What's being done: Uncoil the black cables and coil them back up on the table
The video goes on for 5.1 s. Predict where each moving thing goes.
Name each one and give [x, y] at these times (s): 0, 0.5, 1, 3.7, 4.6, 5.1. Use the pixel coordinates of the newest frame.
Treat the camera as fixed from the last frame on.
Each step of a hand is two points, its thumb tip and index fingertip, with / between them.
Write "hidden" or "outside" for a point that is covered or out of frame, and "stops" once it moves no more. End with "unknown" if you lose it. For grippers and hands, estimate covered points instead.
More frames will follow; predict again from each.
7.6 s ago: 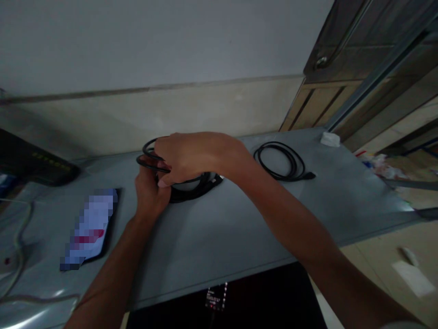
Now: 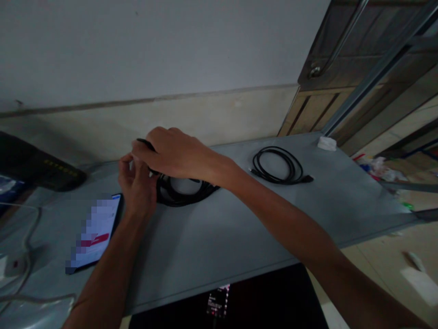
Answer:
black cable: [151, 160] [143, 152] [128, 147] [186, 183] stops
left hand: [146, 155]/[142, 155] [149, 153]/[159, 160] [111, 143]/[144, 159] unknown
right hand: [128, 146]/[148, 163] [104, 138]/[152, 152] [85, 129]/[140, 159] [262, 178]/[267, 175] [261, 176]/[266, 174] [268, 176]/[271, 175]

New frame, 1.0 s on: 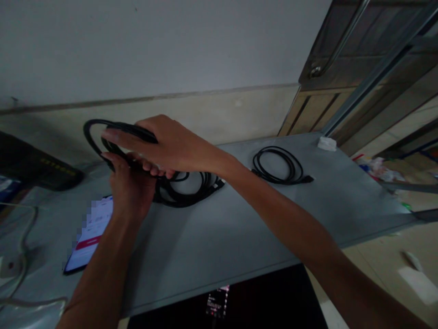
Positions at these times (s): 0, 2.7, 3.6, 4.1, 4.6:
black cable: [127, 146] [186, 183] stops
thin black cable: [279, 164] [279, 164] [279, 164] [282, 166] [290, 224]
right hand: [81, 128]/[138, 159] [262, 178]/[267, 175] [261, 176]/[266, 174] [268, 176]/[271, 175] [306, 250]/[293, 245]

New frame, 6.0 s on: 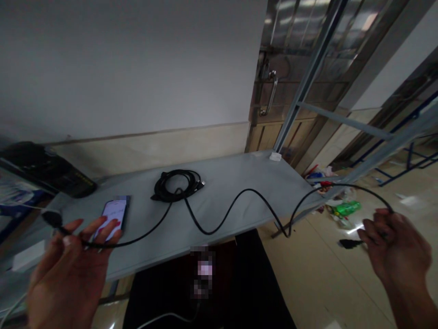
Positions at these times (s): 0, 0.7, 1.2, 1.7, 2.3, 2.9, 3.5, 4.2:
thin black cable: hidden [220, 218] [199, 221] [190, 172] [181, 171] [179, 176] stops

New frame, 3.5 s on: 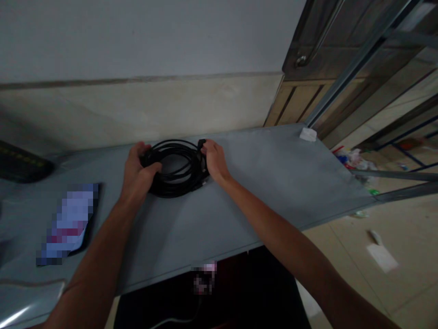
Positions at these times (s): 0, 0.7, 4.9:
black cable: [174, 173] [171, 170] [260, 159]
thin black cable: [174, 158] [171, 159] [269, 150]
black cable with silver plug: [178, 179] [173, 179] [262, 165]

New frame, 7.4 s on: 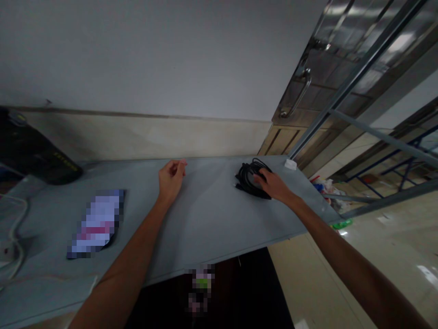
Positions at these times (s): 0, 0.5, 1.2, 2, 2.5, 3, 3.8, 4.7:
thin black cable: [257, 174] [234, 169] [194, 161] [201, 162] [221, 152] [229, 157] [228, 156] [186, 166]
left hand: [185, 161]/[186, 166] [190, 161]/[189, 169] [186, 158]/[193, 170] [169, 154]/[179, 159] [152, 158]/[164, 159] [140, 159]/[156, 160] [141, 159]/[153, 161] [171, 155]/[181, 160]

